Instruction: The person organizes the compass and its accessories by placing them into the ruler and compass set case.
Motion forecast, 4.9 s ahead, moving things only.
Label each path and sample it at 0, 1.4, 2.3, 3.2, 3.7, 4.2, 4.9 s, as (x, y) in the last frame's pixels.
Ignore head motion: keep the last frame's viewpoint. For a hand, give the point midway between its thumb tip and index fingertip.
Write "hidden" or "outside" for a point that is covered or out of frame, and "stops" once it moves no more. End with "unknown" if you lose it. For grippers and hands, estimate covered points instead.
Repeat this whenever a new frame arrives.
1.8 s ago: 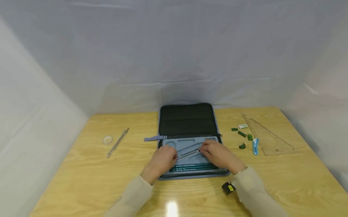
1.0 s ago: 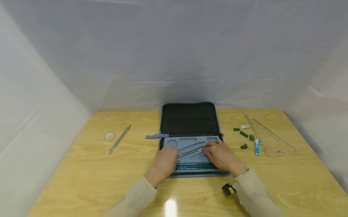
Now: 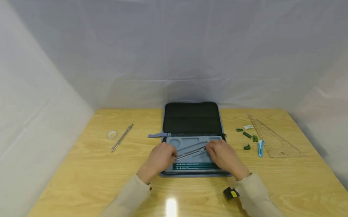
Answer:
silver metal compass: (191, 153) (198, 160) stops
left hand: (168, 156) (117, 140) (118, 143) (116, 147) (117, 147) (117, 151) (120, 146)
right hand: (200, 146) (167, 142) (164, 147) (166, 149) (172, 147) (176, 147) (179, 147)

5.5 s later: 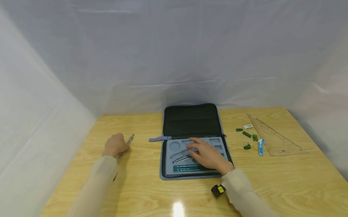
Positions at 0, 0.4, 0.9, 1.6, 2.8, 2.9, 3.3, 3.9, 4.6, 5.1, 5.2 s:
silver metal compass: (127, 145) (135, 141) (159, 135) (193, 143) (190, 150) stops
left hand: (123, 147) (130, 144) (153, 138) (184, 144) (180, 146) (174, 146) (168, 152) stops
right hand: (183, 149) (187, 145) (197, 141) (211, 141) (211, 143) (208, 143) (196, 144) stops

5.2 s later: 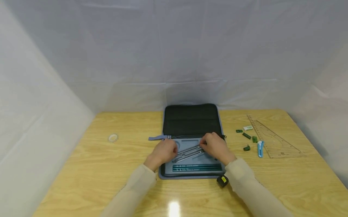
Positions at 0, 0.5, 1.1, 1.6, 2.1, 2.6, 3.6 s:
silver metal compass: (188, 151) (196, 147) stops
left hand: (169, 152) (164, 135) (134, 134) (115, 137) (109, 138) (111, 136) (111, 139)
right hand: (194, 144) (189, 133) (172, 136) (158, 140) (149, 144) (152, 143) (161, 143)

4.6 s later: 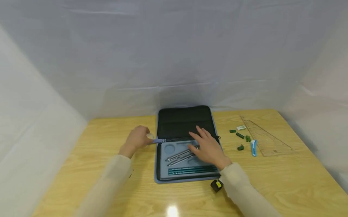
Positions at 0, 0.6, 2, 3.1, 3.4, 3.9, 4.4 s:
small roll of clear tape: (150, 136) (171, 145) (170, 147) stops
left hand: (147, 136) (167, 143) (167, 147) (159, 147) (160, 147) (159, 148) (163, 145)

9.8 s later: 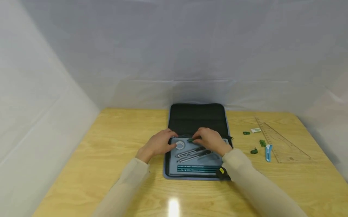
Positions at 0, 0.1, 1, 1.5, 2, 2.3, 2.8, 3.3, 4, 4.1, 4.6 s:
left hand: (173, 140) (172, 140) (181, 141) (183, 141) (184, 147) (185, 149) (184, 147) (188, 144) (185, 143) (184, 143) (183, 140)

